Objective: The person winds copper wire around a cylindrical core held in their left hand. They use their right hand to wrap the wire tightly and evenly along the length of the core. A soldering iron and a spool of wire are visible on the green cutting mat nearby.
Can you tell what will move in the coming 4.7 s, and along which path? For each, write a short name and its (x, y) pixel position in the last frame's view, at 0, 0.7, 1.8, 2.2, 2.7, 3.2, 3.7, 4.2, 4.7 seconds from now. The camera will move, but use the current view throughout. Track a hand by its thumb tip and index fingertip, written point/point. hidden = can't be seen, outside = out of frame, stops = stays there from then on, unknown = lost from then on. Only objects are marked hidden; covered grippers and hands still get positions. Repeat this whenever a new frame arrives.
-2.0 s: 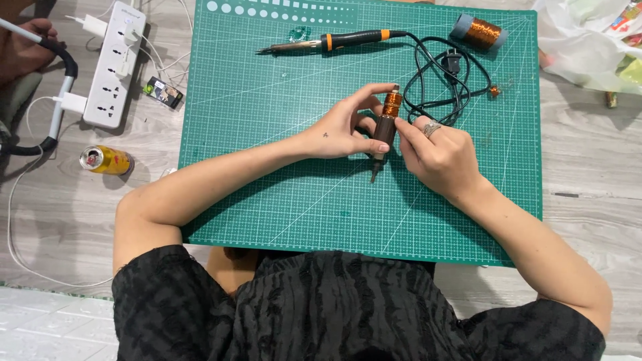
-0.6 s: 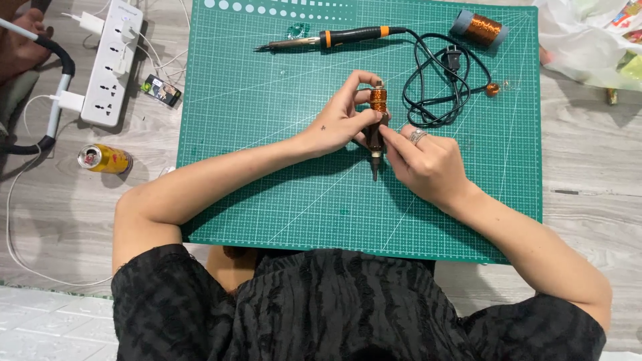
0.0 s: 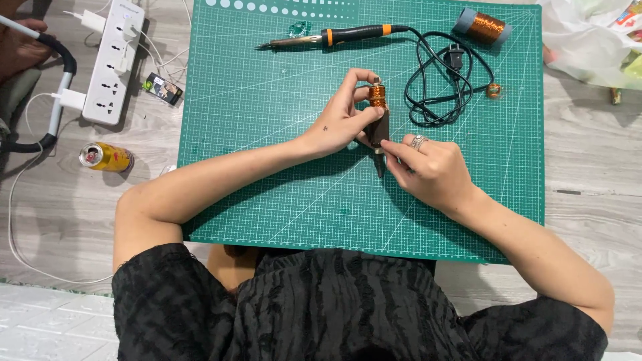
left hand: (376, 107)/(377, 80) (370, 106)/(379, 83) (368, 109)/(377, 85) (372, 114)/(380, 79) (384, 128)/(389, 87) (381, 133)/(397, 87) (378, 131)/(396, 87) (378, 131)/(395, 84) (375, 136)/(394, 87)
right hand: (392, 144)/(389, 148) (388, 147)/(385, 147) (389, 155)/(378, 146) (390, 157)/(381, 144) (392, 139)/(391, 147) (392, 138)/(390, 144) (406, 129)/(398, 136) (405, 129)/(396, 131) (405, 131)/(394, 136)

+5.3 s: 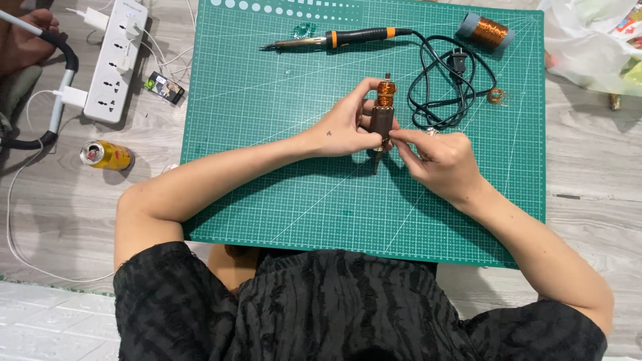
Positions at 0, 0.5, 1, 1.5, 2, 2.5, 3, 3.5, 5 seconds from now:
left hand: (374, 136)/(394, 87) (375, 143)/(396, 92) (375, 148)/(401, 98) (378, 151)/(401, 102) (389, 135)/(404, 100) (387, 136)/(404, 102) (387, 146)/(403, 100) (389, 144)/(404, 101) (377, 146)/(403, 101)
right hand: (403, 134)/(395, 135) (396, 128)/(392, 128) (395, 123)/(395, 124) (406, 107)/(404, 112) (406, 112)/(404, 113) (405, 112)/(405, 113) (404, 112)/(403, 114) (406, 109)/(411, 112) (409, 111)/(412, 115)

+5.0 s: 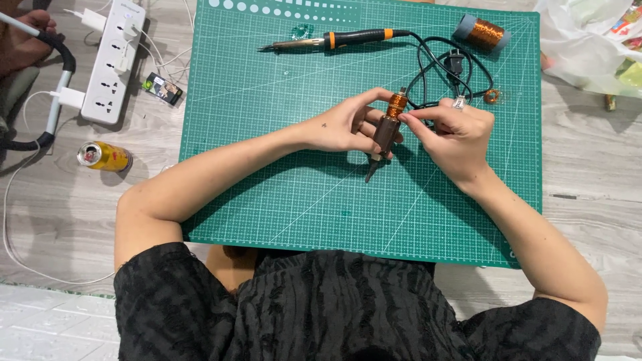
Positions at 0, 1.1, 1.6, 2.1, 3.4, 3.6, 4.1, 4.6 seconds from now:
cylindrical motor core with copper winding: (387, 131) (389, 131) (384, 110) (385, 110) (377, 103) stops
left hand: (375, 146)/(402, 102) (377, 146)/(403, 99) (385, 129)/(385, 73) (386, 130)/(385, 73) (375, 86)/(381, 73) (374, 85)/(380, 71) (375, 87)/(380, 77) (375, 90)/(374, 83)
right hand: (408, 111)/(411, 115) (411, 110)/(412, 113) (431, 99)/(436, 89) (406, 123)/(377, 111) (401, 158)/(400, 160) (404, 149)/(393, 151) (407, 140)/(395, 126) (398, 121)/(394, 124)

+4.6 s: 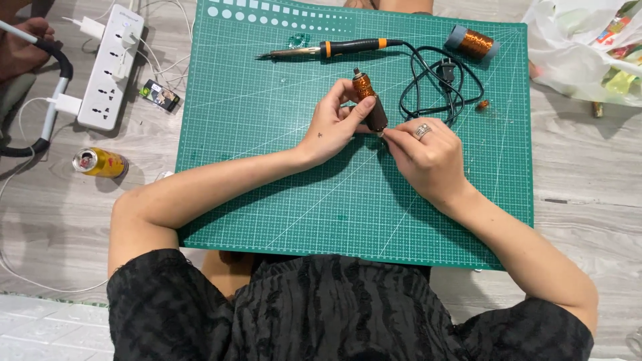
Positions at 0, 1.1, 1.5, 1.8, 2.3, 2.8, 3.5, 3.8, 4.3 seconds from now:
cylindrical motor core with copper winding: (372, 110) (379, 118) (382, 118) (383, 122) (382, 124) (380, 123) (381, 127) (383, 129) (386, 131)
left hand: (371, 98)/(370, 91) (381, 131)/(383, 86) (381, 132)/(385, 80) (377, 135)/(389, 86) (372, 140)/(389, 85) (371, 140)/(388, 86) (368, 144)/(393, 91) (368, 146)/(395, 95) (369, 149)/(396, 99)
right hand: (394, 128)/(390, 131) (400, 137)/(388, 139) (402, 131)/(391, 134) (399, 137)/(389, 140) (399, 137)/(389, 138) (397, 130)/(391, 131) (394, 117)/(394, 122) (399, 117)/(396, 122) (406, 111)/(405, 114)

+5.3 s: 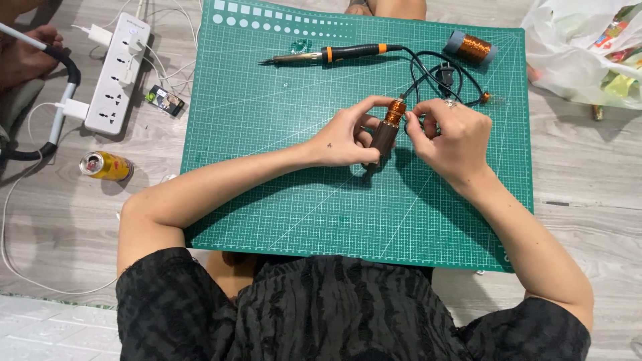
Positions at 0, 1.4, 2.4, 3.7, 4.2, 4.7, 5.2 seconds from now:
small loose coil of copper wire: (485, 97) (485, 97) (485, 97) hidden (476, 118) (470, 123) (459, 126)
left hand: (369, 152)/(397, 102) (372, 152)/(397, 101) (376, 154)/(396, 101) (372, 156)/(398, 104) (374, 153)/(398, 103) (387, 142)/(395, 104) (380, 119)/(398, 117)
right hand: (416, 109)/(416, 117) (407, 140)/(403, 123) (400, 154)/(393, 150) (407, 126)/(404, 125) (407, 130)/(401, 126) (404, 127)/(398, 126) (409, 126)/(397, 131)

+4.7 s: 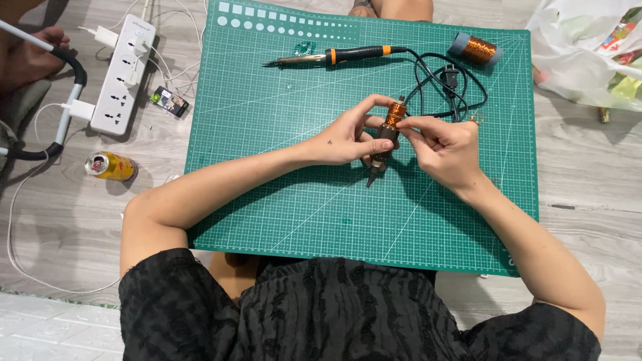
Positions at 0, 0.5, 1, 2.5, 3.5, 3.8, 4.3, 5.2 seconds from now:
cylindrical motor core with copper winding: (386, 139) (384, 143) (384, 142) (384, 142) (382, 141) (381, 141) (383, 142) (435, 169)
small loose coil of copper wire: (473, 122) (462, 126) (461, 126) (461, 126) (461, 126) (461, 126) (461, 126) hidden
left hand: (390, 142)/(398, 104) (383, 119)/(401, 117) (387, 130)/(401, 115) (388, 127)/(397, 119) (380, 120)/(395, 115) (384, 129)/(396, 118) (385, 127)/(397, 117) (440, 156)/(454, 152)
right hand: (407, 127)/(400, 126) (412, 126)/(400, 131) (412, 124)/(400, 128) (411, 128)/(400, 123) (408, 129)/(393, 128) (407, 129)/(392, 129) (412, 129)/(397, 130) (461, 170)/(456, 162)

